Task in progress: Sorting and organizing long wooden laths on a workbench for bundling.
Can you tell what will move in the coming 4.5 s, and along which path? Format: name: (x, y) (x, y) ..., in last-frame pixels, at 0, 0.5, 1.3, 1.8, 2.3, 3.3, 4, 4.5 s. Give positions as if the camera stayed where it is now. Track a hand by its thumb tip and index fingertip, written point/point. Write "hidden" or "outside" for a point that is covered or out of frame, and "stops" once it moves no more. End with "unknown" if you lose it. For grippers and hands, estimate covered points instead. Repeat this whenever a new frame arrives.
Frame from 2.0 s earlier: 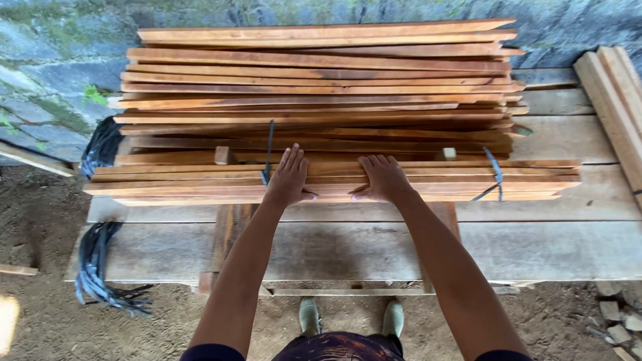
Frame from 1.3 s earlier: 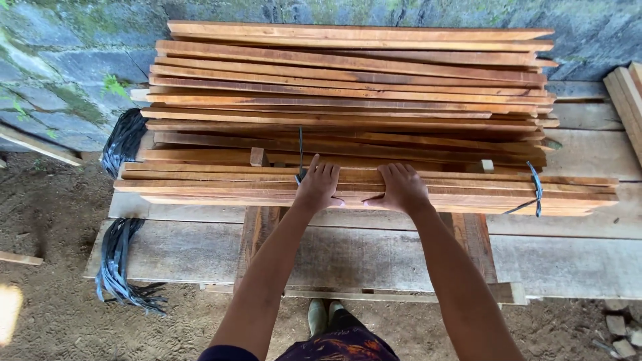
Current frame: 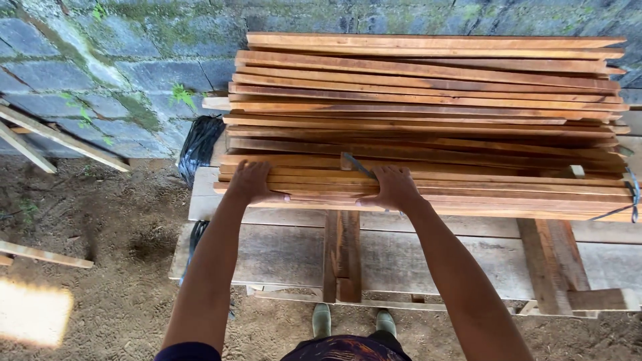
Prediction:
tied bundle of reddish wooden laths: (441, 193) (439, 192) (440, 195) (455, 197) (445, 199) (438, 199) (447, 205) (441, 235)
left hand: (284, 201)/(271, 168) (288, 198)/(278, 173) (328, 207)/(319, 173) (363, 204)/(354, 160) (435, 217)/(437, 180) (426, 214)/(424, 181) (422, 219)/(428, 188) (429, 249)/(425, 219)
right hand: (357, 204)/(372, 174) (355, 208)/(369, 176) (353, 208)/(368, 178) (376, 212)/(381, 172) (476, 219)/(483, 174) (497, 218)/(509, 186) (501, 228)/(518, 199) (507, 258)/(516, 226)

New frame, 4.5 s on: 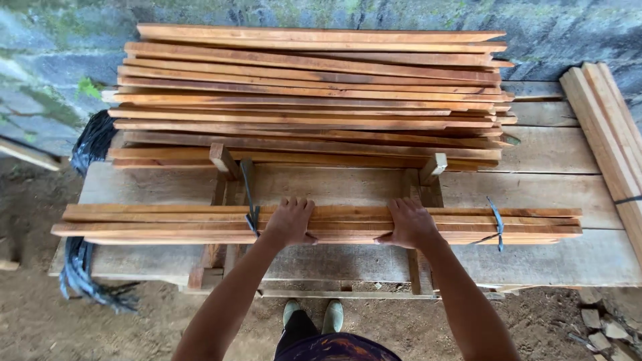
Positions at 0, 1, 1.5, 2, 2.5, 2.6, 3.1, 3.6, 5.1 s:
tied bundle of reddish wooden laths: (319, 224) (328, 206) (327, 199) (328, 198) (327, 202) (327, 201) (328, 203) (328, 203) (338, 200)
left hand: (311, 238)/(308, 209) (322, 202)/(316, 178) (315, 192)/(310, 174) (320, 205)/(312, 179) (320, 208)/(313, 183) (318, 206)/(314, 182) (328, 208)/(330, 185) (304, 206)/(306, 187) (309, 210)/(302, 190)
right hand: (382, 244)/(392, 212) (373, 212)/(383, 179) (367, 202)/(381, 176) (369, 201)/(386, 174) (370, 198)/(385, 177) (371, 197)/(385, 176) (336, 207)/(342, 184) (372, 207)/(384, 184) (367, 210)/(379, 180)

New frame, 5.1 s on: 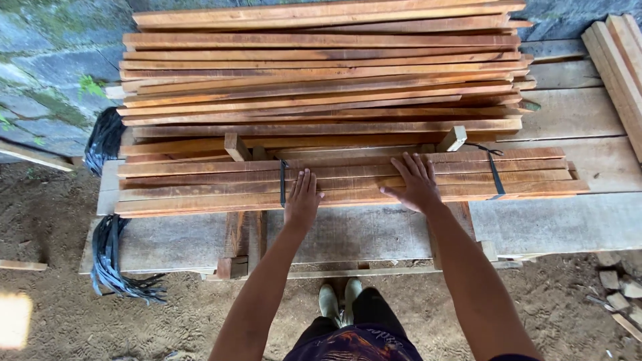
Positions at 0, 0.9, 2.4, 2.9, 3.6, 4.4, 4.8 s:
tied bundle of reddish wooden laths: (351, 182) (345, 181) (341, 184) (374, 202) (540, 235) outside outside
left hand: (322, 194)/(313, 174) (310, 196)/(305, 211) (297, 182)/(296, 179) (326, 187)/(317, 178) (493, 196)/(466, 179) outside/(614, 187) outside
right hand: (381, 190)/(391, 158) (357, 156)/(374, 164) (376, 181)/(408, 171) (423, 213)/(465, 213) (603, 270)/(612, 274) outside outside

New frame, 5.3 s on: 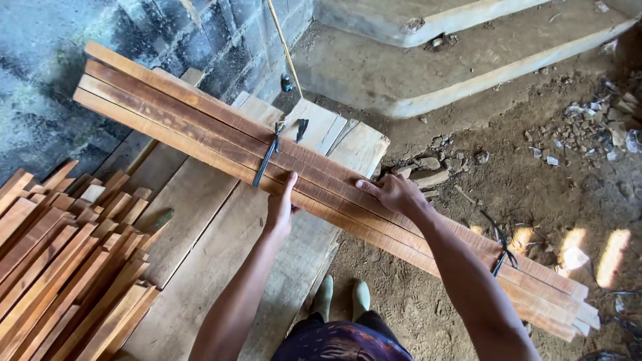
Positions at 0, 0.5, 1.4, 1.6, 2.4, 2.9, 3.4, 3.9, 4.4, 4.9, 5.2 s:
tied bundle of reddish wooden laths: (331, 193) (347, 192) (349, 187) (348, 187) (346, 169) (343, 168) (364, 180) stops
left hand: (297, 175)/(290, 182) (308, 174)/(300, 192) (295, 159)/(281, 169) (312, 192)/(314, 157) (305, 182)/(313, 152) (328, 174)/(308, 150) (335, 187)/(314, 160) (327, 185)/(317, 165) (326, 200)/(321, 176) (285, 245)/(271, 225) (226, 334)/(206, 312)
right hand: (359, 184)/(380, 195) (366, 180)/(384, 199) (359, 170)/(374, 166) (339, 215)/(343, 164) (346, 202)/(332, 157) (331, 203)/(327, 157) (351, 201)/(357, 171) (348, 212)/(357, 168) (353, 188)/(364, 159) (330, 207)/(335, 175) (260, 281)/(263, 238)

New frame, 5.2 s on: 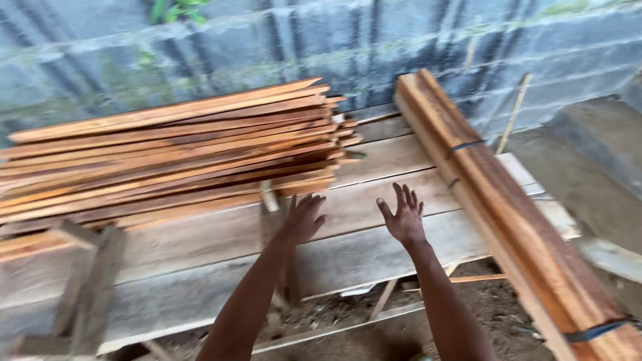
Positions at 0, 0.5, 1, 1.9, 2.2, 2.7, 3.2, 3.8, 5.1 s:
wooden bundling cradle with posts: (88, 286) (88, 286) (88, 286) (103, 288) (106, 283) (113, 287) (117, 288) (122, 296) (143, 297)
wooden bundling cradle with posts: (281, 251) (281, 251) (281, 251) (289, 250) (283, 244) (299, 250) (301, 249) (302, 256) (319, 258)
left hand: (326, 218)/(325, 199) (208, 240)/(202, 220) (155, 226)/(146, 207) (92, 234)/(81, 219) (98, 230)/(78, 216) (98, 229)/(86, 217) (92, 227)/(84, 219) (89, 227)/(89, 226) (130, 145)/(124, 132)
right hand: (377, 199)/(394, 185) (268, 209)/(281, 186) (231, 180)/(241, 159) (272, 199)/(277, 176) (258, 209)/(277, 177) (258, 222)/(283, 204) (253, 236)/(276, 203) (247, 216)/(270, 208) (219, 131)/(220, 116)

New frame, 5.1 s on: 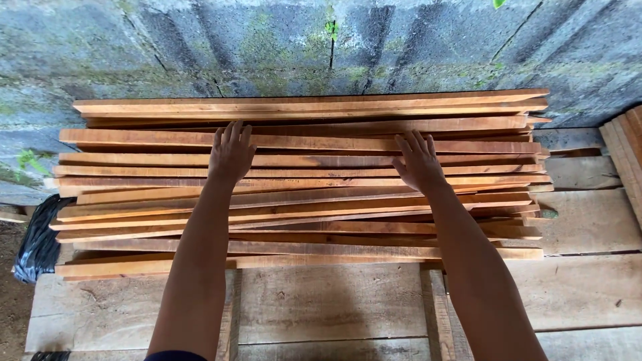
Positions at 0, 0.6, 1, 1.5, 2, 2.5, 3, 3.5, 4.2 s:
single long wooden lath: (306, 142) (308, 143) (307, 149) (312, 162) (321, 210) (330, 271) (331, 330) (327, 350) outside
left hand: (253, 148)/(247, 128) (258, 148)/(252, 134) (248, 143)/(246, 142) (243, 172)/(235, 155) (240, 211)/(232, 188) (243, 258)/(238, 254) (270, 326)/(248, 308) (282, 346)/(259, 330) outside
right hand: (391, 159)/(396, 136) (386, 150)/(394, 136) (391, 158)/(397, 143) (406, 165)/(416, 155) (437, 205)/(441, 187) (465, 261)/(463, 246) (435, 320)/(452, 301) (420, 342)/(435, 314) outside

